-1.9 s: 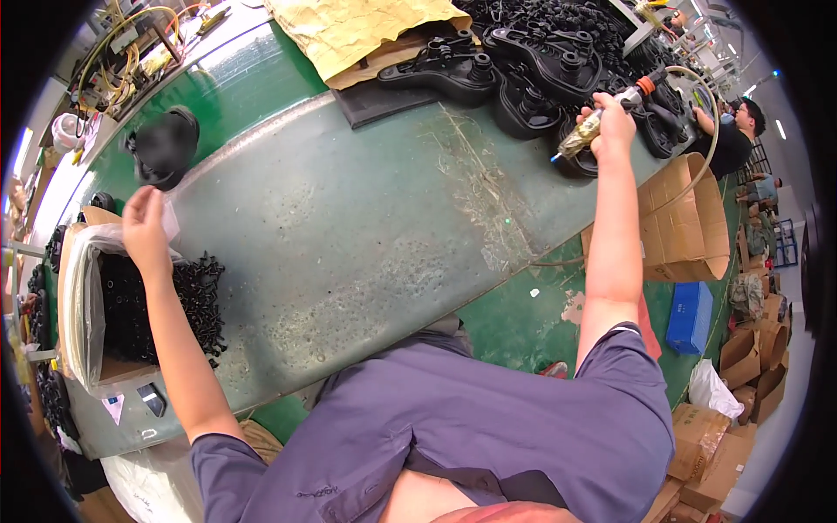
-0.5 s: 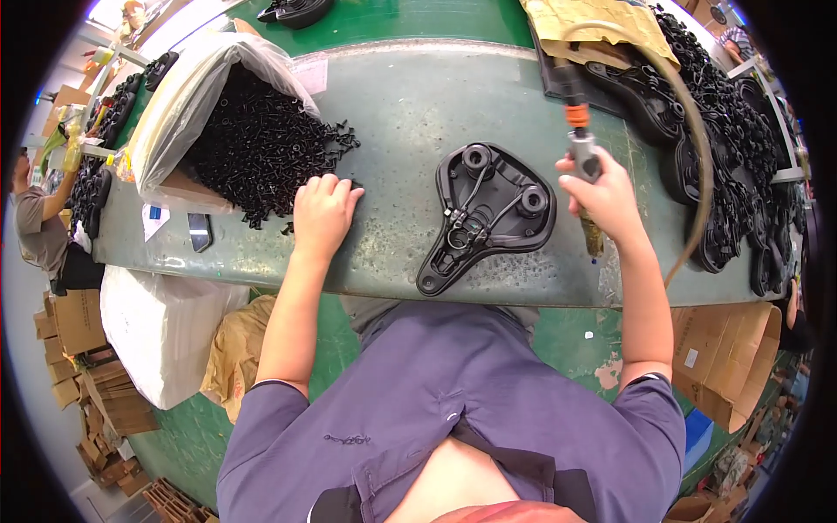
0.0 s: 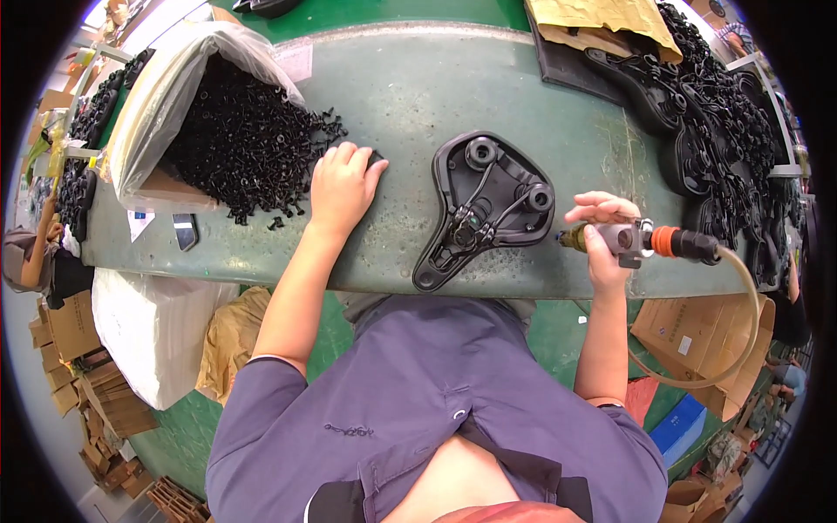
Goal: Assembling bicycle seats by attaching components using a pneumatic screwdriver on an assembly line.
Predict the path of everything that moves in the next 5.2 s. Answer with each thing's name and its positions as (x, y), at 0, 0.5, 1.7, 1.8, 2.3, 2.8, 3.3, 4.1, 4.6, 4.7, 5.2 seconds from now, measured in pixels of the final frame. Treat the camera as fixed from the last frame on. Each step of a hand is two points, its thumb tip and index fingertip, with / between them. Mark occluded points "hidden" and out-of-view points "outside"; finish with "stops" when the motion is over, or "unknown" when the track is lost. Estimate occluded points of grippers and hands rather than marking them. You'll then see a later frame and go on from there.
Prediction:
pneumatic screwdriver: (628, 239) (658, 275) (644, 335) (655, 332) (662, 302) (594, 235) (545, 220) (510, 225) (598, 271) (614, 278) (657, 311)
black bicycle saddle: (484, 203) (484, 203) (484, 203) (484, 203) (518, 218) (506, 223) (504, 228) (503, 232) (491, 230) stops
small black screw: hidden hidden (490, 248) (517, 238) (539, 228) (459, 206) hidden hidden hidden hidden hidden
left hand: (380, 167)/(369, 158) (406, 149)/(387, 148) (483, 268)/(502, 230) (453, 176)/(476, 128) (491, 207)/(476, 170) (487, 213)/(467, 174) (490, 214)/(475, 185) (479, 222)/(462, 196) (338, 176)/(334, 167) (351, 171)/(350, 166) (498, 264)/(509, 250)
right hand: (586, 227)/(603, 204) (629, 267)/(655, 226) (645, 386)/(683, 334) (657, 389)/(697, 339) (678, 345)/(716, 279) (590, 229)/(608, 164) (551, 214)/(557, 157) (480, 219)/(488, 165) (601, 284)/(628, 224) (624, 302)/(652, 242) (652, 346)/(690, 302)

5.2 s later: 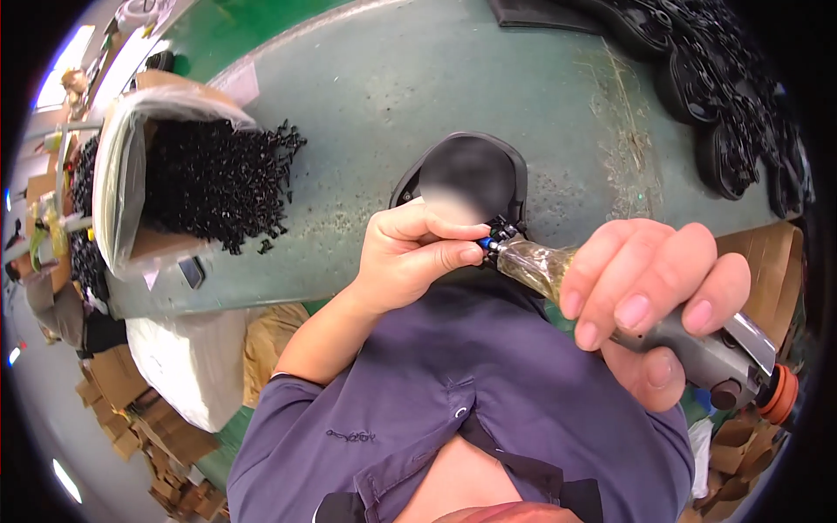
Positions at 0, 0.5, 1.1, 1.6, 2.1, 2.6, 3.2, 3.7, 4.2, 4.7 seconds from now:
pneumatic screwdriver: (654, 327) (666, 328) (556, 227) (577, 158) (683, 177) (660, 63) (583, 78) (640, 244) (614, 337) (625, 334)
black bicycle saddle: (471, 196) (471, 196) (474, 223) (482, 221) (463, 190) outside outside hidden hidden hidden
black bicycle saddle: (630, 21) (630, 21) (630, 21) (630, 21) (630, 21) (630, 21) (539, 40) (475, 199) stops
small black screw: (476, 241) (514, 201) hidden hidden hidden hidden hidden hidden hidden hidden
small black screw: hidden hidden hidden hidden hidden hidden hidden (286, 172) (454, 254) (445, 236)
left hand: (471, 255)/(481, 237) (479, 211)/(483, 149) (478, 186)/(478, 156) (486, 187)/(484, 154) (436, 159)/(446, 124) (309, 74)/(304, 68) (279, 199)/(271, 195) (291, 181)/(287, 184) (447, 260)/(461, 248) (455, 242)/(444, 193)
right hand: (647, 372)/(701, 318) (628, 344)/(692, 311) (494, 207)/(493, 170) (491, 151)/(496, 124) (627, 147)/(637, 115) (637, 50)/(640, 39) (562, 92)/(555, 73) (605, 269)/(603, 219) (609, 377)/(661, 329) (630, 373)/(684, 333)

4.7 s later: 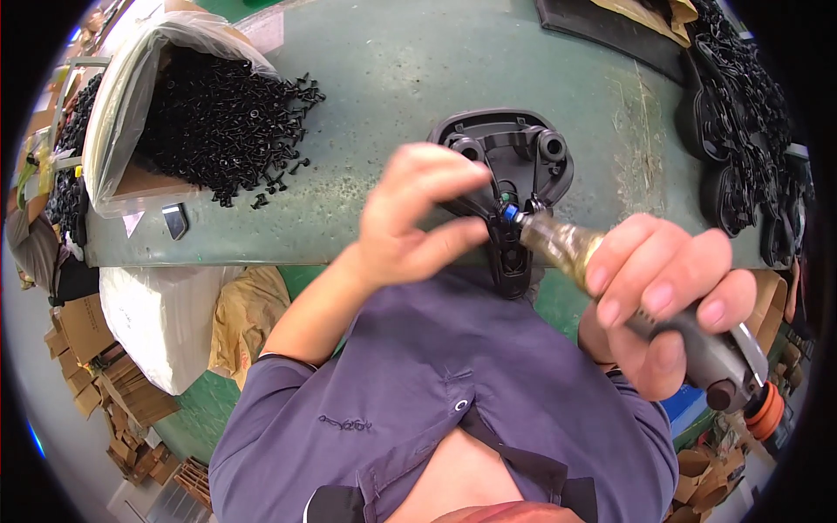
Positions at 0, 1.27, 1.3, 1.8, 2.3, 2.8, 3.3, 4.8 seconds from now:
pneumatic screwdriver: (660, 320) (511, 188) (503, 187) (518, 195) (622, 247) (674, 320) (722, 291) (713, 216)
black bicycle saddle: (505, 183) (508, 202) (508, 202) (500, 203) (495, 190) (495, 190) (497, 198) (459, 124)
small black screw: hidden hidden hidden hidden hidden (504, 227) (616, 169) hidden
left hand: (475, 223)/(475, 171) (481, 174)/(456, 144) (481, 174)/(456, 144) (472, 182)/(448, 147) (307, 162)/(302, 156) (500, 241)/(518, 220) (494, 165)/(518, 119) (429, 85)/(439, 50)
right hand: (659, 358)/(714, 321) (495, 168)/(496, 111) (486, 169)/(487, 114) (480, 180)/(480, 101) (627, 257)/(669, 183) (672, 375)/(734, 327) (686, 283)/(743, 245) (695, 184)/(703, 170)

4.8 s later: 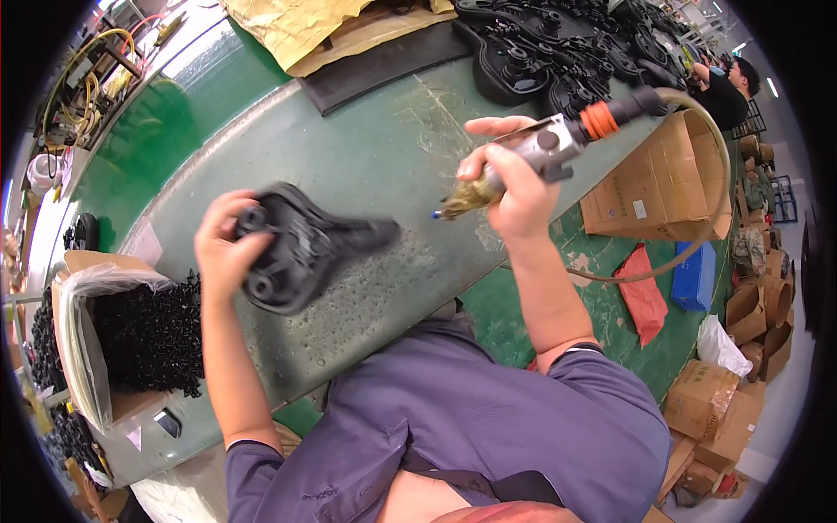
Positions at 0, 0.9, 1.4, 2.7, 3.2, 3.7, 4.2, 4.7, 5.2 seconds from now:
pneumatic screwdriver: (530, 157) (457, 128) (432, 224) (371, 357) (428, 339) (417, 342) (318, 351) (307, 328) (294, 300)
black bicycle saddle: (507, 63) (457, 84) (331, 287) (331, 291) (331, 291) (357, 292) (351, 300) (370, 302) (376, 298)
small black screw: hidden hidden hidden (314, 338) (289, 321) (291, 329) (255, 348) hidden hidden
left hand: (262, 235)/(251, 205) (214, 333)/(201, 324) (214, 324)/(207, 325) (317, 342)/(321, 328) (294, 290)/(269, 240) (336, 283)/(302, 264) (335, 289)/(299, 272) (345, 282)/(311, 270) (340, 282)/(310, 271)
right hand: (491, 148)/(491, 128) (433, 135)/(435, 126) (428, 252)/(406, 233) (395, 386)/(354, 328) (475, 368)/(458, 316) (456, 347)/(406, 310) (334, 347)/(277, 327) (296, 312)/(260, 293) (272, 295)/(245, 270)

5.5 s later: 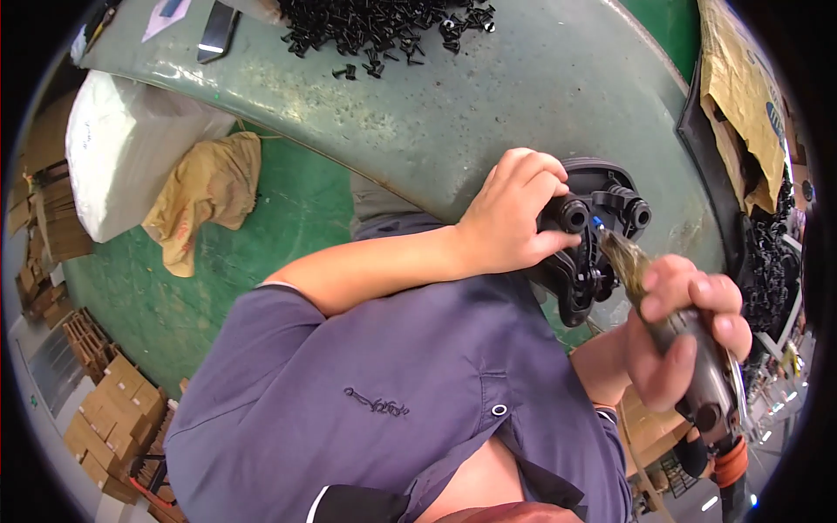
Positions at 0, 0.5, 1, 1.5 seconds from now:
pneumatic screwdriver: (680, 340) (695, 357) (703, 390) (704, 409)
small black screw: hidden (406, 62) (559, 109) (613, 288)
left hand: (565, 227)/(559, 187) (394, 68)/(388, 60) (548, 107)/(556, 96) (607, 293)/(623, 290)
right hand: (684, 349)/(736, 321) (689, 358)/(735, 336) (692, 416)/(730, 401) (692, 433)/(718, 417)

